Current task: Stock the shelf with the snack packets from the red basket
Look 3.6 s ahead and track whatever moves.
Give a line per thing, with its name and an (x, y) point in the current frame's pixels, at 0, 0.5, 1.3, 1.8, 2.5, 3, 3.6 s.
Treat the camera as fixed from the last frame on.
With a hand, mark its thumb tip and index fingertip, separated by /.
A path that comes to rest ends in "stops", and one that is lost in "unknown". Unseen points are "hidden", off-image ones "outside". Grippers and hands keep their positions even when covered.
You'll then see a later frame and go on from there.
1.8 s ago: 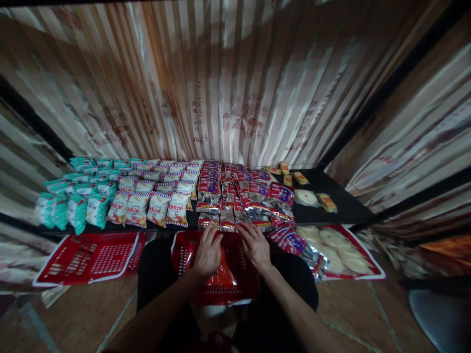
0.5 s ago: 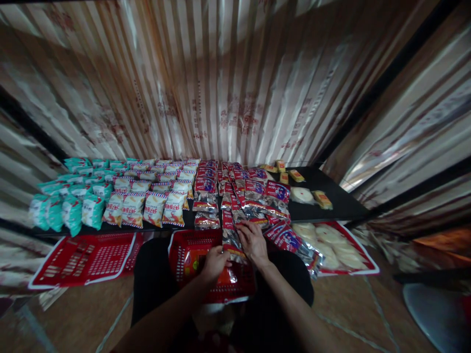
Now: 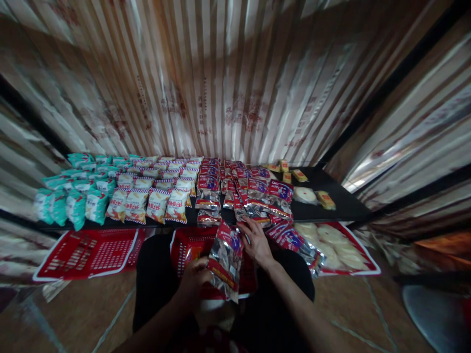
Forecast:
red and silver snack packet: (225, 259) (217, 241) (208, 240) (207, 239) (205, 220) (206, 218) (207, 216)
left hand: (215, 275)/(218, 275) (211, 256)/(208, 264) (204, 252)/(200, 260) (199, 248)/(201, 258) unknown
right hand: (244, 235)/(237, 225) (237, 231)/(229, 234) (216, 232)/(219, 224) (214, 232)/(219, 226) (212, 230)/(218, 224) (214, 228)/(219, 222) (215, 226)/(219, 220)

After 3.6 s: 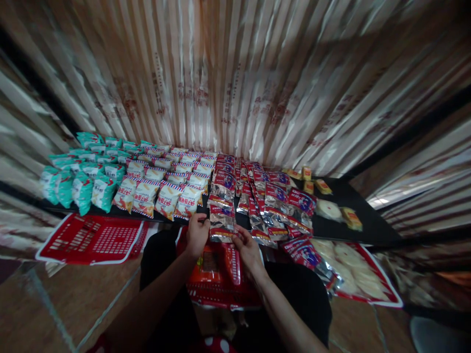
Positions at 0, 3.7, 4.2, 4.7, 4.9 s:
red and silver snack packet: (261, 230) (277, 235) (266, 275) (242, 236) (238, 220)
left hand: (209, 220)/(207, 216) (264, 234)/(272, 234) (257, 280)/(266, 289) (233, 253)/(235, 244) (225, 237)/(231, 228)

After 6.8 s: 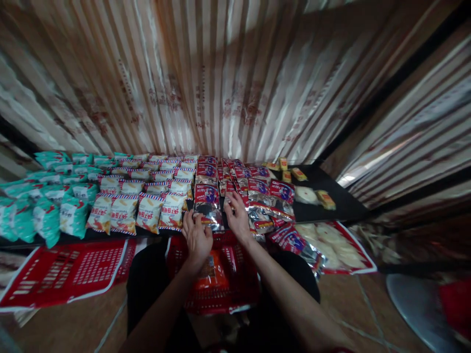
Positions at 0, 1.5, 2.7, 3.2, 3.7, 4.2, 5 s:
red and silver snack packet: (299, 247) (305, 247) (239, 217) (218, 183) (206, 177) (205, 180) (207, 181)
left hand: (202, 227)/(203, 215) (257, 275)/(269, 277) (231, 232)/(228, 225) (213, 208)/(219, 198) (202, 196)/(208, 189) (201, 197)/(207, 191) (201, 200)/(209, 194)
right hand: (226, 203)/(225, 195) (311, 239)/(305, 236) (245, 226)/(244, 222) (223, 187)/(228, 189) unknown

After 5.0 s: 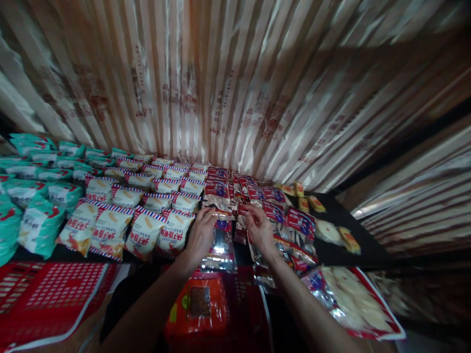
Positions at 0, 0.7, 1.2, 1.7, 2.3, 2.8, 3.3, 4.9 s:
red and silver snack packet: (319, 287) (313, 289) hidden hidden (244, 208) (226, 185) (219, 179) (217, 179)
left hand: (210, 223)/(220, 217) (235, 254)/(245, 254) (220, 238)/(234, 235) (239, 217)/(245, 210) (232, 218)/(231, 204) (220, 210)/(223, 197) (218, 208)/(222, 201) (216, 211)/(224, 203)
right hand: (248, 213)/(244, 207) (315, 283)/(317, 275) unknown

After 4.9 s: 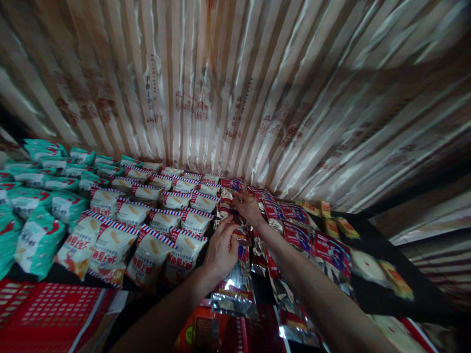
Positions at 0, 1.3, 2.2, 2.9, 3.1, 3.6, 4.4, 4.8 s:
red and silver snack packet: (333, 263) (329, 267) (350, 285) (336, 269) (338, 272) (353, 256) (330, 349) (293, 331)
red and silver snack packet: hidden (349, 345) (349, 345) (343, 336) (345, 342) outside outside hidden
left hand: (231, 236)/(241, 227) outside outside outside outside outside outside outside/(273, 350)
right hand: (233, 199)/(229, 197) (363, 315)/(358, 305) (372, 328)/(381, 320) (354, 312)/(358, 303) (362, 317)/(368, 308) (383, 305)/(392, 297) outside/(341, 347) outside/(302, 314)

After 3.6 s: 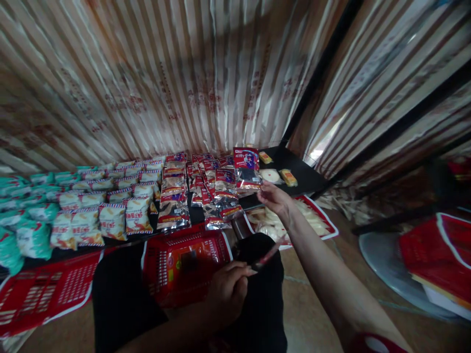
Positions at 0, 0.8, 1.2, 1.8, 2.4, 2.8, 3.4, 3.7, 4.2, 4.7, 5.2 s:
red and silver snack packet: (247, 171) (192, 212) (176, 212) (168, 184) stops
red and silver snack packet: (263, 259) (198, 243) hidden hidden hidden hidden hidden hidden hidden hidden hidden
red and silver snack packet: hidden (226, 180) (226, 180) (226, 180) (226, 180) (226, 180) (226, 180) (226, 180) (218, 188) (187, 207) (196, 231)
left hand: (244, 276)/(254, 275) (181, 230)/(189, 228) (174, 236)/(177, 224) (168, 207)/(172, 198) (167, 206)/(171, 196) (167, 207)/(170, 197) (186, 218)/(195, 213) (203, 228)/(214, 224) (210, 214)/(208, 204) unknown
right hand: (260, 190)/(263, 183) (213, 208)/(210, 210) (188, 213)/(193, 205) (176, 181)/(179, 178) (179, 181)/(180, 175) (180, 183)/(180, 178) (218, 188)/(223, 179) (226, 189)/(225, 181) (222, 193)/(216, 185) (196, 215)/(193, 206) (200, 228)/(207, 221)

